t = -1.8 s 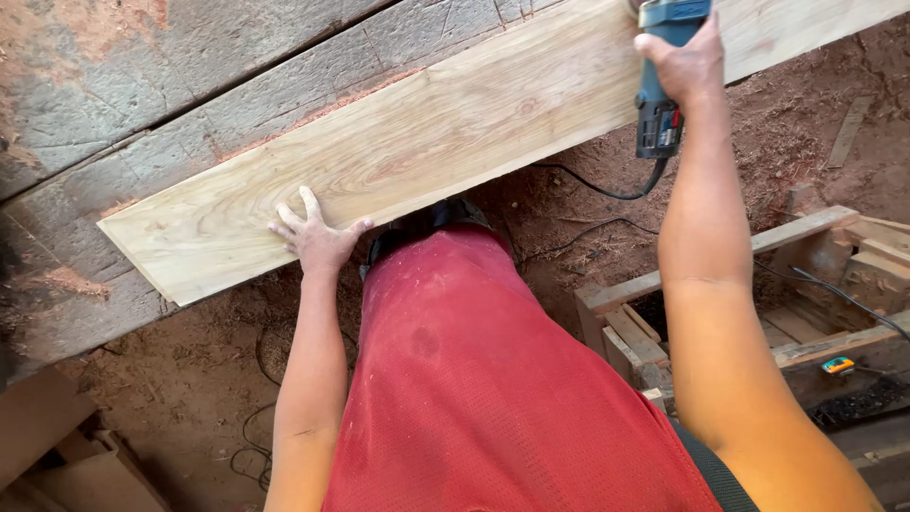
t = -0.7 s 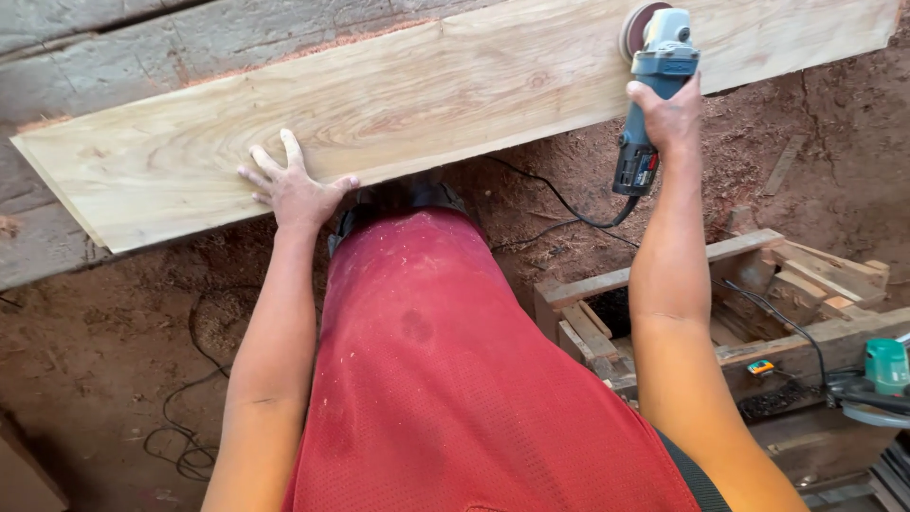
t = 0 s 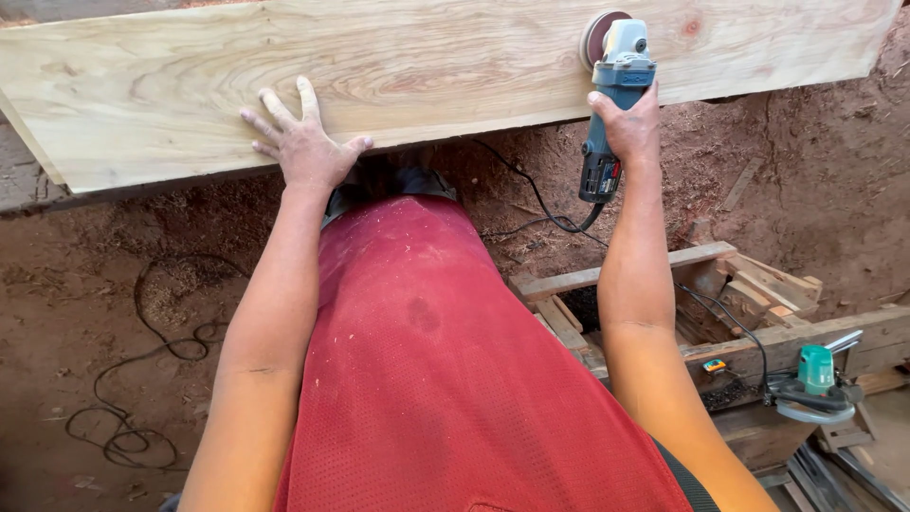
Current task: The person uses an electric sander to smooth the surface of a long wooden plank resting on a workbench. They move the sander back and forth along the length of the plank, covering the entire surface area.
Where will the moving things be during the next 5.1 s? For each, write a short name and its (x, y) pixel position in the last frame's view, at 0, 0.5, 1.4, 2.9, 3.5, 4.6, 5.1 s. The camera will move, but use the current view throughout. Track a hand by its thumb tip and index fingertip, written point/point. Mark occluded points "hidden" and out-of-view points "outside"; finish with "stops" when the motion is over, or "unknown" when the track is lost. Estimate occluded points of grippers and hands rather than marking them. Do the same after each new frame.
blue and silver electric disc sander: (614, 100) (562, 107) (481, 122) (320, 135) (307, 124) (528, 107) (623, 104)
left hand: (373, 141)/(299, 78) (368, 146)/(305, 88) (234, 163)/(142, 130) (236, 160)/(145, 129) (234, 162)/(144, 129) (246, 167)/(148, 129) (429, 157)/(372, 87)
right hand: (593, 95)/(627, 73) (538, 108)/(573, 83) (455, 126)/(492, 92) (299, 156)/(332, 102) (280, 140)/(311, 88) (503, 106)/(566, 66) (602, 101)/(635, 79)

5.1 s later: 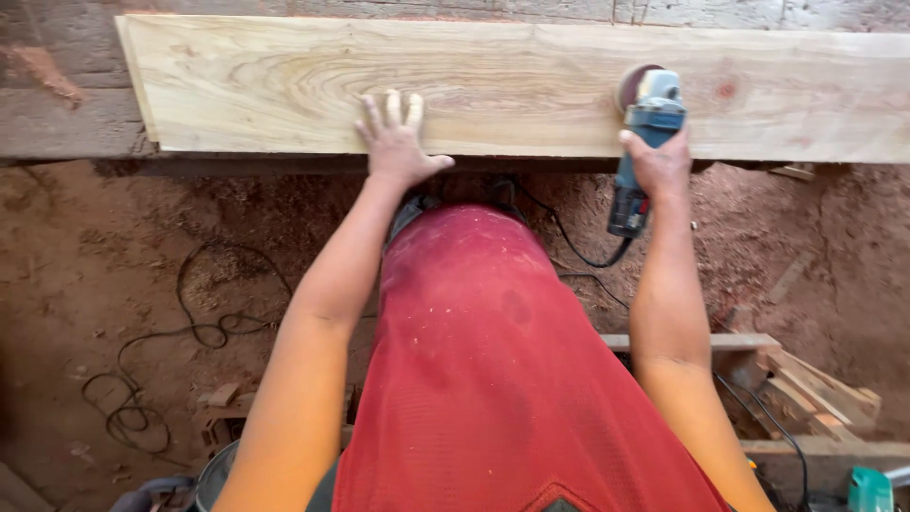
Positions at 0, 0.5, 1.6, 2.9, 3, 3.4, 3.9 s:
blue and silver electric disc sander: (646, 142) (744, 163) (586, 180) (376, 167) (366, 165) (315, 164) (252, 162)
left hand: (455, 160)/(416, 93) (518, 187)/(495, 127) (608, 161)/(592, 177) (363, 143)/(391, 160) (350, 142)/(380, 159) (297, 140)/(335, 157) (232, 151)/(269, 156)
right hand: (625, 136)/(659, 121) (731, 149)/(762, 140) (573, 183)/(600, 164) (359, 173)/(384, 143) (349, 173)/(374, 142) (297, 179)/(319, 141) (240, 179)/(254, 145)

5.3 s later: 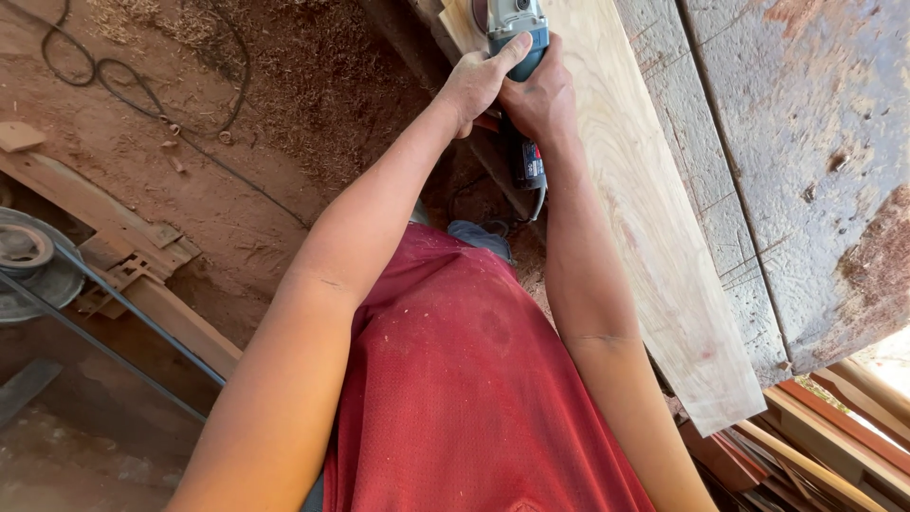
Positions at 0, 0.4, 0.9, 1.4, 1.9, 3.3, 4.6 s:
blue and silver electric disc sander: (520, 63) (544, 91) (532, 118) (528, 51) (586, 132) (536, 128) (631, 332)
left hand: (528, 38)/(535, 60) (559, 68)/(560, 87) (543, 97)/(540, 112) (538, 23)/(537, 45) (613, 116)/(591, 128) (558, 114)/(528, 125) (648, 334)/(616, 327)
right hand: (495, 64)/(527, 56) (524, 88)/(554, 77) (511, 115)/(543, 99) (508, 42)/(539, 41) (567, 125)/(598, 122) (516, 129)/(559, 116) (635, 333)/(642, 328)

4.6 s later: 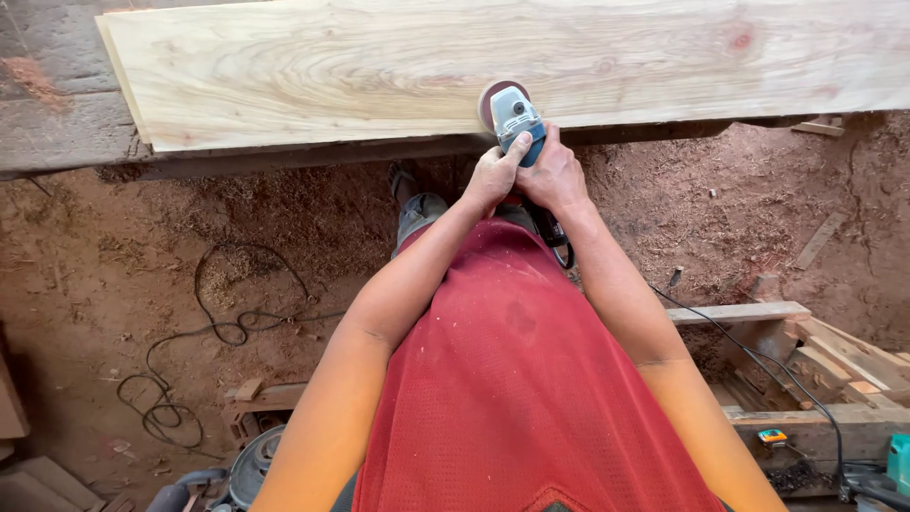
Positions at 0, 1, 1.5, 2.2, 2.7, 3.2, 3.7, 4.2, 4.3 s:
blue and silver electric disc sander: (526, 149) (691, 146) (803, 142) (801, 159) (686, 159) (594, 151) (502, 156) (421, 162) (429, 161)
left hand: (533, 134)/(526, 159) (708, 131)/(669, 152) (448, 182)/(435, 194) (428, 211)/(423, 218) (446, 194)/(442, 198) (412, 225)/(411, 230) (488, 162)/(503, 174) (412, 164)/(435, 162) (416, 161)/(441, 161)
right hand: (512, 151)/(540, 132) (697, 136)/(710, 128) (781, 138)/(818, 124) (770, 154)/(808, 137) (660, 163)/(698, 139) (570, 162)/(604, 133) (488, 164)/(514, 128) (412, 179)/(427, 136) (422, 183)/(433, 135)

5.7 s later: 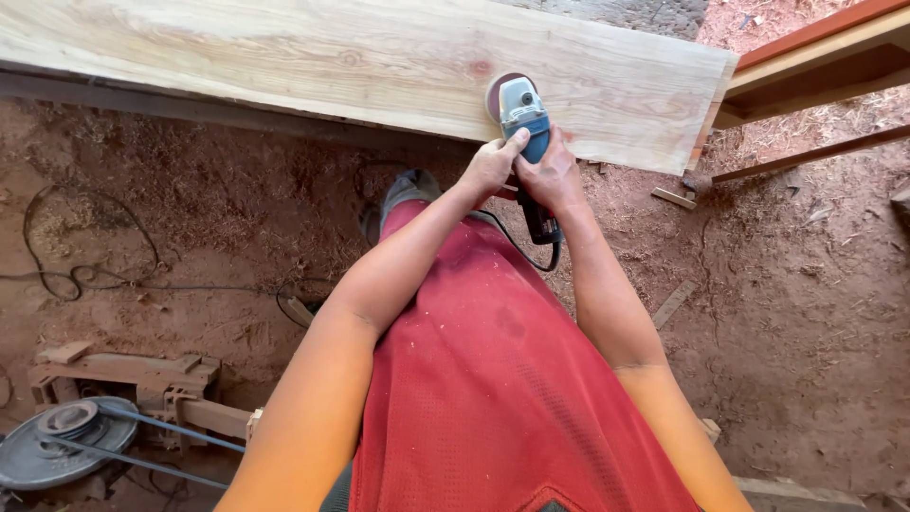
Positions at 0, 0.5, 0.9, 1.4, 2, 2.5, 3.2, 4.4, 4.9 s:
blue and silver electric disc sander: (528, 146) (574, 156) (607, 166) (676, 176) (731, 186) (713, 209) (660, 200) (522, 168) (469, 157)
left hand: (528, 131)/(523, 150) (583, 140)/(569, 165) (620, 152)/(602, 175) (691, 166)/(663, 187) (760, 176)/(719, 190) (746, 196)/(702, 207) (671, 186)/(648, 204) (529, 157)/(524, 181) (465, 147)/(471, 167)
right hand: (517, 141)/(539, 133) (566, 153)/(588, 143) (600, 165)/(618, 160) (670, 174)/(685, 163) (727, 185)/(747, 169) (709, 207)/(729, 192) (657, 196)/(674, 179) (514, 170)/(533, 154) (460, 163)/(484, 140)

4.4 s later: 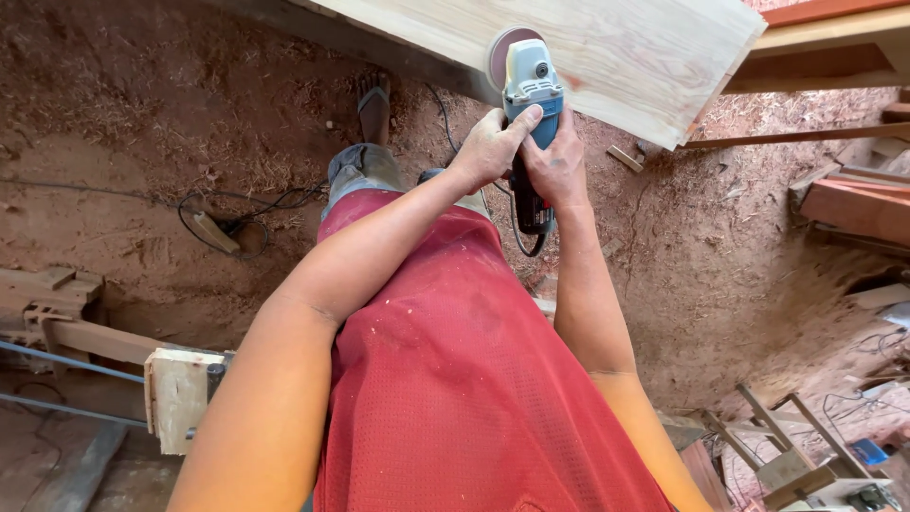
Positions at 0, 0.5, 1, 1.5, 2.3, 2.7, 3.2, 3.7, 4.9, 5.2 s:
blue and silver electric disc sander: (530, 119) (473, 93) (410, 56) (327, 21) (367, 34) (510, 104) (568, 139) (611, 155) (702, 202) (700, 209)
left hand: (545, 109)/(525, 133) (473, 81)/(472, 107) (402, 39)/(411, 70) (310, 2)/(334, 39) (349, 17)/(369, 48) (508, 88)/(500, 112) (570, 125)/(550, 147) (616, 142)/(595, 162) (722, 195)/(693, 205) (725, 203)/(678, 205)
right hand: (524, 121)/(546, 104) (462, 100)/(492, 74) (394, 64)/(428, 36) (306, 27)/outside (348, 55)/outside (505, 114)/(540, 82) (568, 142)/(598, 114) (616, 154)/(638, 131) (708, 198)/(722, 187) (710, 210)/(720, 200)

